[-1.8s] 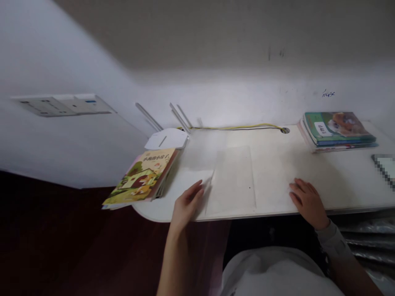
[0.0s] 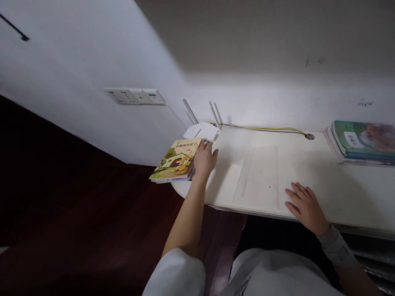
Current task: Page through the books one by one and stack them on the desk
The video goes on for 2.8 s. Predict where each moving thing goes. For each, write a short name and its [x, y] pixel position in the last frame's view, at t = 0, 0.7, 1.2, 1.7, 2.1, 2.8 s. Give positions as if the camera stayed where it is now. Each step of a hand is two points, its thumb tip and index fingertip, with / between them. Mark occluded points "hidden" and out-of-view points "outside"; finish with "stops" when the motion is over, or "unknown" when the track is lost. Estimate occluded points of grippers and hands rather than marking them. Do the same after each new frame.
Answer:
clear plastic book cover: [262, 179] [276, 181] stops
left hand: [218, 150]/[213, 144] [282, 169]/[281, 159] [282, 165]/[276, 153] unknown
right hand: [288, 203]/[286, 192] [295, 176]/[292, 166] [294, 172]/[294, 163] [295, 171]/[295, 161] [297, 173]/[297, 163] [299, 174]/[298, 165]

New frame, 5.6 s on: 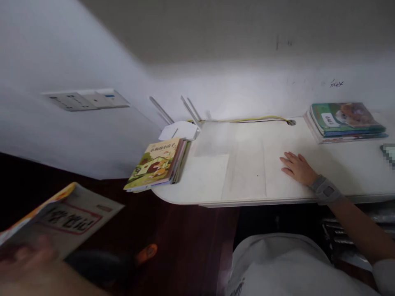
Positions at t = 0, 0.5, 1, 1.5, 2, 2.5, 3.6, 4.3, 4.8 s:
yellow and green Chinese workbook: hidden hidden [160, 197] [259, 170] [254, 167] [248, 155] [260, 166] stops
right hand: [284, 169]/[281, 160] [284, 169]/[280, 160] [264, 214]/[254, 194] [283, 144]/[280, 144] [277, 172]/[273, 160] [282, 181]/[278, 167] [301, 165]/[303, 171] [293, 175]/[297, 164] [301, 171]/[296, 164]

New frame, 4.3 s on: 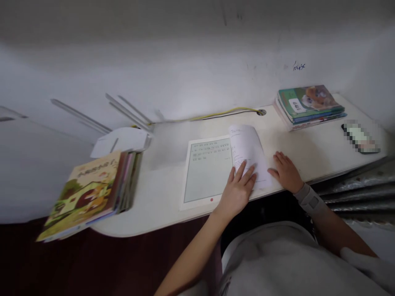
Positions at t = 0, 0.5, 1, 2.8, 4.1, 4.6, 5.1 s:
yellow and green Chinese workbook: [228, 166] [230, 166] [230, 166] [238, 168] [247, 164] [240, 171] [241, 170]
left hand: [248, 185]/[256, 177] [253, 184]/[261, 176] [254, 186]/[263, 176] [186, 173]/[180, 163] [203, 156]/[207, 150] [212, 186]/[214, 173] [207, 189]/[211, 176]
right hand: [269, 169]/[272, 157] [276, 164]/[271, 157] [275, 164]/[271, 157] [263, 169]/[257, 158] [272, 166]/[265, 155] [266, 170]/[261, 158] [267, 174]/[263, 160]

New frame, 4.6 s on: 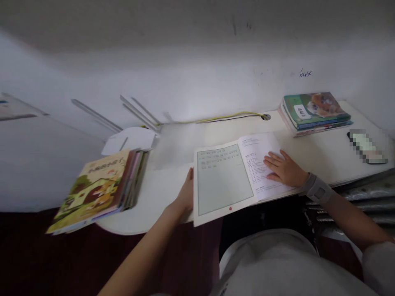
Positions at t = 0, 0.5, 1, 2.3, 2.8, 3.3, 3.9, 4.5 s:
yellow and green Chinese workbook: [242, 174] [243, 174] [246, 175] [248, 171] [253, 171] [257, 165] [261, 167] [259, 168]
clear plastic book cover: [235, 177] [235, 177] [235, 177] [235, 177] [278, 161] [282, 153] [275, 159] [255, 171]
left hand: [214, 189]/[217, 176] [209, 191]/[213, 177] [207, 188]/[213, 172] [199, 151]/[200, 151] [258, 133]/[254, 133] [257, 132]/[255, 131] [267, 132]/[262, 131] [209, 182]/[210, 177]
right hand: [268, 175]/[263, 163] [269, 179]/[265, 165] [271, 179]/[268, 164] [276, 162]/[273, 154] [298, 160]/[300, 149] [301, 166]/[303, 168] [313, 172]/[324, 162] [264, 196]/[260, 176]

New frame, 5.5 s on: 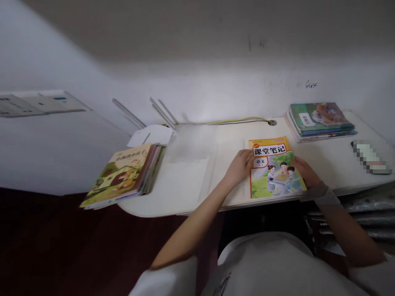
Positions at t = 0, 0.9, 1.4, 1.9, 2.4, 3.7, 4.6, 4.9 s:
yellow and green Chinese workbook: [274, 168] [274, 166] [277, 161] [274, 162] [265, 164] [264, 165] [261, 166] [261, 166]
left hand: [255, 156]/[257, 153] [258, 176]/[251, 162] [262, 182]/[254, 165] [267, 186]/[259, 167] [230, 180]/[223, 171] [252, 200]/[242, 180] [263, 203]/[259, 183] [257, 197]/[262, 185]
right hand: [289, 158]/[286, 156] [289, 163]/[288, 157] [294, 162]/[289, 152] [282, 160]/[272, 145] [247, 180]/[242, 162] [238, 146]/[240, 142] [236, 141]/[237, 136] [243, 148]/[242, 138]

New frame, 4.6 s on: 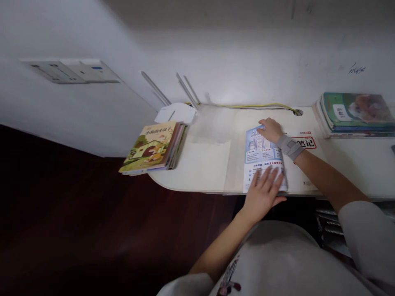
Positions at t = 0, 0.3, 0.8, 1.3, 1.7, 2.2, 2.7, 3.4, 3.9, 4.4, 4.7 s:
yellow and green Chinese workbook: [283, 158] [282, 158] [279, 161] [278, 161] [277, 161] [278, 162] [297, 157] [300, 161] [299, 165] [300, 162] [298, 161]
clear plastic book cover: [238, 161] [238, 161] [238, 161] [238, 161] [238, 161] [237, 165] [295, 154] [319, 156] stops
left hand: [282, 196]/[280, 175] [277, 189]/[282, 178] [268, 190]/[274, 179] [261, 189]/[266, 179] [249, 175]/[243, 160] [223, 167]/[225, 168] [263, 129]/[274, 126] [278, 140]/[269, 144] [272, 150]/[273, 151] [268, 146]/[270, 151] [271, 149]/[270, 149]
right hand: [258, 129]/[258, 123] [265, 136]/[263, 127] [265, 144]/[263, 135] [261, 145]/[263, 133] [260, 146]/[265, 134] [253, 192]/[254, 169] [286, 182]/[302, 159] [327, 164]/[320, 164] [329, 166]/[322, 163] [333, 159]/[325, 162] [337, 157]/[328, 164]

